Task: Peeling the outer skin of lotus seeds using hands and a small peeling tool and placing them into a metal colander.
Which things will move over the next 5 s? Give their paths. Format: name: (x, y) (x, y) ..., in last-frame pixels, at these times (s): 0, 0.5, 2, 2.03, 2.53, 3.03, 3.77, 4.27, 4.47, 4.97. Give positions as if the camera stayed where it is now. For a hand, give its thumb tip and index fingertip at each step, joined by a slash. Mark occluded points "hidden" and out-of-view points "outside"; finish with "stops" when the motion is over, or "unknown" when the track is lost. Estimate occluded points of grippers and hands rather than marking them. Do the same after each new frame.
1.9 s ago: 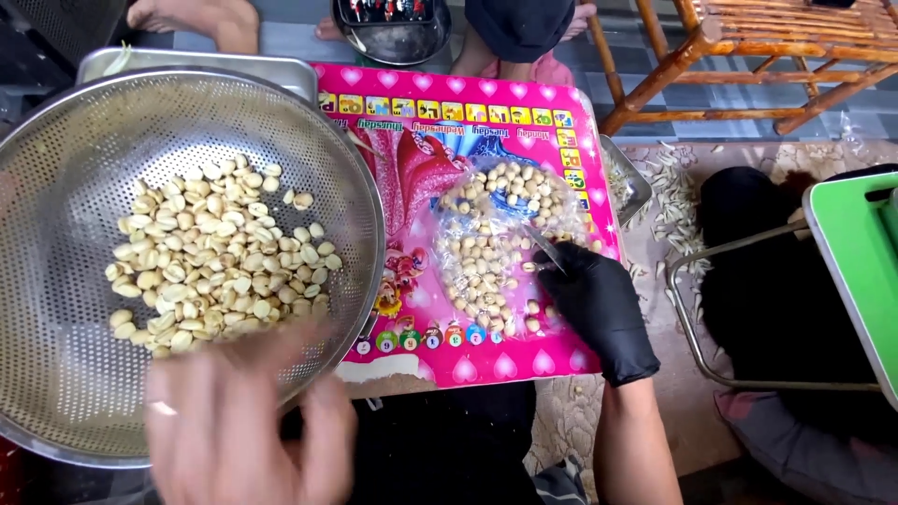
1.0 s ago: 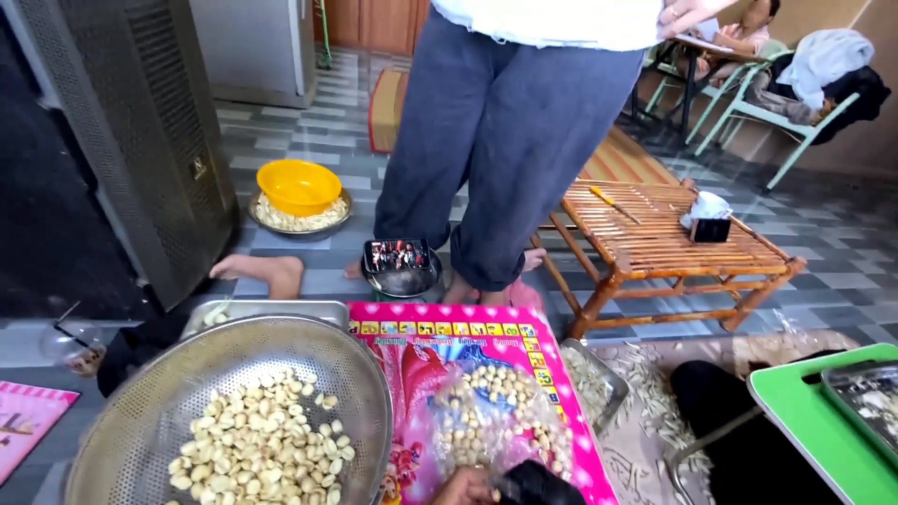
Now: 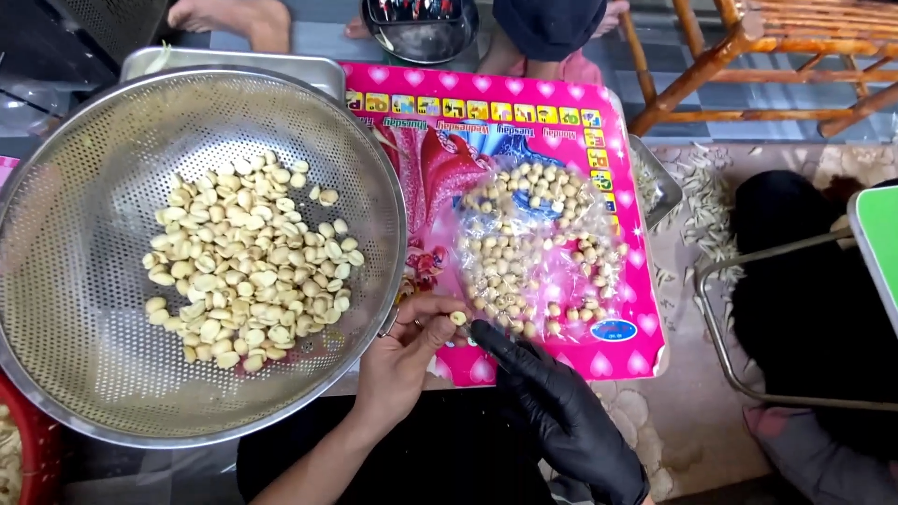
small knife with yellow handle: (503, 350) (498, 359) hidden hidden (579, 297) (590, 338) (611, 317) (598, 345) (637, 346) (549, 357)
lotus seed: hidden hidden hidden hidden hidden (554, 339) (571, 309) (567, 339) (572, 333) (504, 344)
left hand: (453, 326)/(461, 308) (459, 329)/(469, 316) (462, 324)/(468, 305) (461, 324)/(467, 306) (286, 380)/(317, 393) (515, 366)/(523, 317) (458, 324)/(466, 308) (251, 331)/(250, 293) (401, 389)/(410, 380) (497, 357)/(495, 333)
right hand: (507, 388)/(480, 333) (515, 387)/(484, 332) (505, 369)/(492, 300) (506, 363)/(498, 292) (562, 313)/(566, 288) (572, 355)/(550, 335) (582, 318)/(573, 300) (565, 356)/(562, 330) (571, 351)/(573, 326) (498, 371)/(504, 332)

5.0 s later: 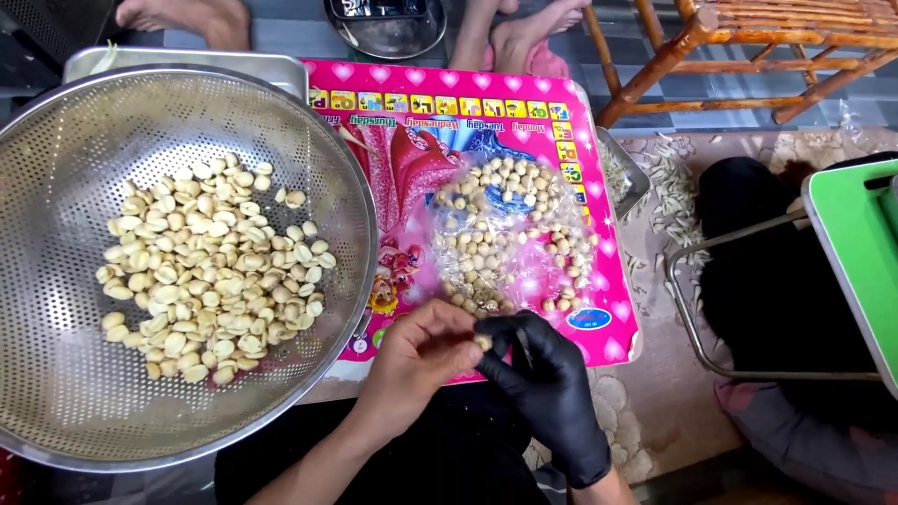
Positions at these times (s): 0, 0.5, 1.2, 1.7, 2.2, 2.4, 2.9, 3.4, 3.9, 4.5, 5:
small knife with yellow handle: (528, 353) (477, 359) (474, 365) (474, 364) (504, 379) (496, 384) (558, 254) (590, 242) (665, 217) (683, 247) (664, 252)
clear plastic bag of lotus seeds: (512, 236) (512, 236) (512, 236) (512, 236) (512, 236) (512, 236) (512, 236) (518, 231) (569, 212) (567, 228) (559, 232)
lotus seed: (483, 342) (448, 323) (445, 331) (446, 330) (441, 319) (448, 321) hidden hidden hidden hidden hidden
left hand: (475, 355)/(473, 331) (450, 338)/(448, 315) (446, 351)/(445, 322) (444, 352)/(451, 325) (438, 327)/(452, 309) (439, 327)/(460, 300) (222, 393)/(217, 418) (349, 353)/(332, 312) (506, 287)/(511, 267) (466, 297)/(449, 273) (552, 246)/(538, 199)
right hand: (477, 369)/(482, 330) (481, 379)/(464, 321) (483, 392)/(453, 334) (490, 398)/(459, 331) (502, 357)/(473, 309) (491, 368)/(468, 317) (535, 272)/(544, 241) (567, 251)/(588, 226) (639, 178)/(636, 176) (658, 211)/(663, 210) (645, 209)/(644, 206)

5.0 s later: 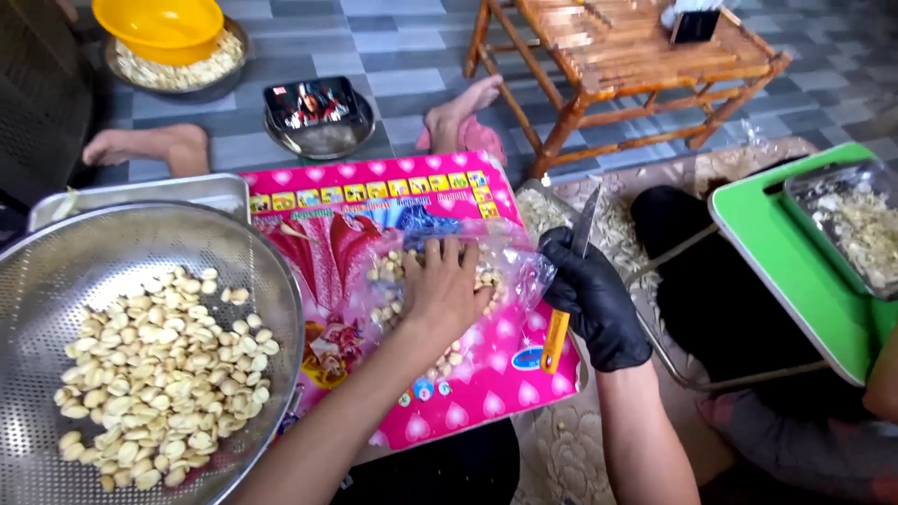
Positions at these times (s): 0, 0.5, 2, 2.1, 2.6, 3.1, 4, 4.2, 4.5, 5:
small knife with yellow handle: (571, 281) (550, 243) hidden (452, 376) (397, 344) (406, 355) (404, 361) (435, 383) (440, 400) (450, 432)
clear plastic bag of lotus seeds: (456, 283) (438, 280) (427, 278) stops
left hand: (487, 288)/(467, 248) (460, 254)/(451, 240) (384, 382)/(390, 357) (373, 369)/(374, 354) (326, 373)/(343, 336) (354, 396)/(313, 335) (332, 407)/(318, 372) (336, 411)/(315, 376) (340, 416)/(327, 389) (400, 394)/(401, 374)
right hand: (546, 246)/(547, 243) (528, 212)/(532, 213) (441, 406)/(423, 377) (427, 394)/(409, 372) (386, 364)/(386, 332) (400, 373)/(400, 339) (381, 385)/(382, 356) (412, 412)/(406, 368) (425, 402)/(403, 374) (433, 411)/(409, 363)

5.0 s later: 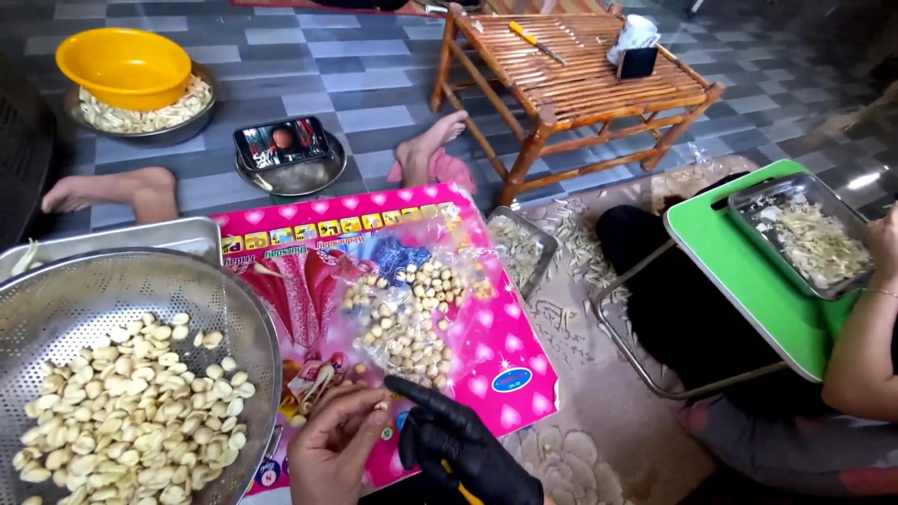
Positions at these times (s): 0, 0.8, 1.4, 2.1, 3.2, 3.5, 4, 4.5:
small knife with yellow handle: (438, 454) (389, 435) (380, 441) (420, 443) (422, 457) (423, 429) (383, 410) (418, 415)
lotus seed: (380, 405) (362, 407) (350, 422) (354, 407) (366, 406) hidden hidden hidden
left hand: (384, 420)/(385, 399) (364, 425)/(357, 412) (352, 447)/(342, 428) (353, 429)/(351, 385) (368, 421)/(363, 406) (349, 462)/(342, 462) (154, 501)/(145, 462) (361, 450)/(357, 429)
right hand: (420, 433)/(393, 387) (397, 446)/(371, 401) (391, 453)/(358, 421) (403, 425)/(375, 384) (406, 437)/(381, 396) (420, 429)/(402, 379) (354, 422)/(360, 387) (395, 429)/(384, 404)

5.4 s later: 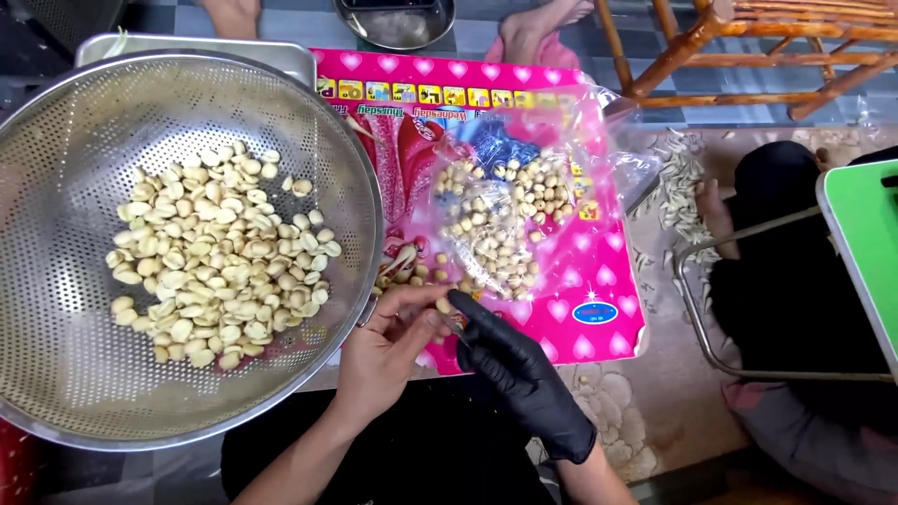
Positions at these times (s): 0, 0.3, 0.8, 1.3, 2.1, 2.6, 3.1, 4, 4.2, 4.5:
small knife with yellow handle: (467, 341) (466, 348) (471, 357) (480, 356) (481, 355) (514, 349) (510, 353) (505, 363) stops
lotus seed: (443, 304) (440, 313) (434, 325) (444, 329) (439, 308) (444, 322) (466, 330) stops
left hand: (437, 320)/(447, 292) (429, 331)/(440, 301) (436, 345)/(437, 316) (441, 351)/(442, 318) (432, 321)/(441, 296) (433, 334)/(456, 306) (460, 346)/(474, 315) stops
right hand: (470, 357)/(460, 300) (469, 365)/(456, 313) (479, 367)/(451, 324) (492, 369)/(464, 324) (494, 375)/(469, 322) (519, 367)/(494, 323) (542, 379)/(495, 329) (514, 384)/(489, 329) (514, 381)/(487, 341) (518, 382)/(490, 328)

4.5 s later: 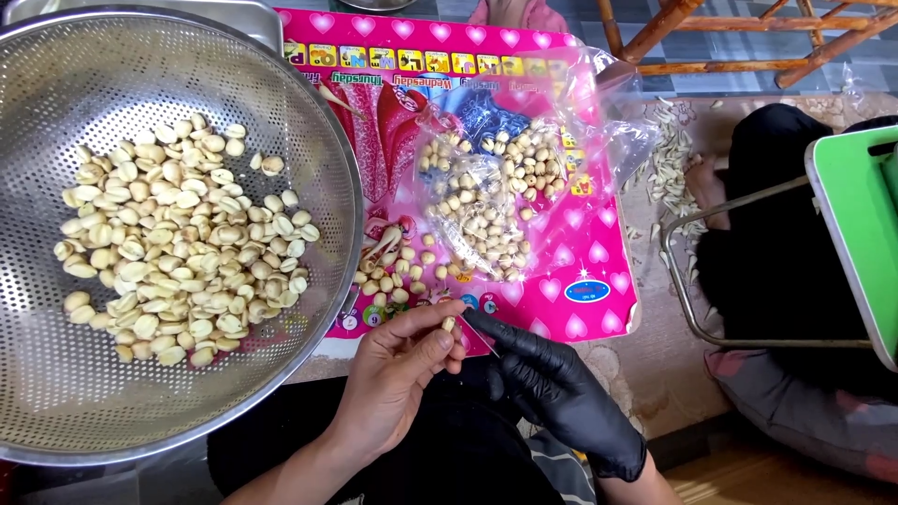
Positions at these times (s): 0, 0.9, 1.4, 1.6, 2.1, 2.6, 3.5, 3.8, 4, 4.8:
small knife with yellow handle: (498, 358) (536, 382) (466, 272) (459, 269) (505, 344) (480, 348) (463, 333) (456, 334) (457, 337) (492, 336)
lotus seed: hidden hidden hidden hidden (460, 317) (430, 301) (429, 299) (423, 304) (421, 310) (425, 296)
left hand: (446, 341)/(462, 308) (410, 418)/(422, 417) (267, 348)/(260, 325) (473, 446)/(472, 432) (467, 335)/(462, 312) (434, 313)/(435, 286) (431, 319)/(435, 289) (426, 326)/(431, 300) (423, 329)/(426, 307) (425, 307)/(434, 277)
right hand: (509, 377)/(479, 322) (511, 349)/(481, 286) (459, 291)/(465, 247) (457, 289)/(462, 248) (471, 315)/(463, 310) (475, 344)/(451, 282) (464, 347)/(446, 299) (464, 346)/(445, 309) (463, 348)/(442, 313) (489, 320)/(466, 277)

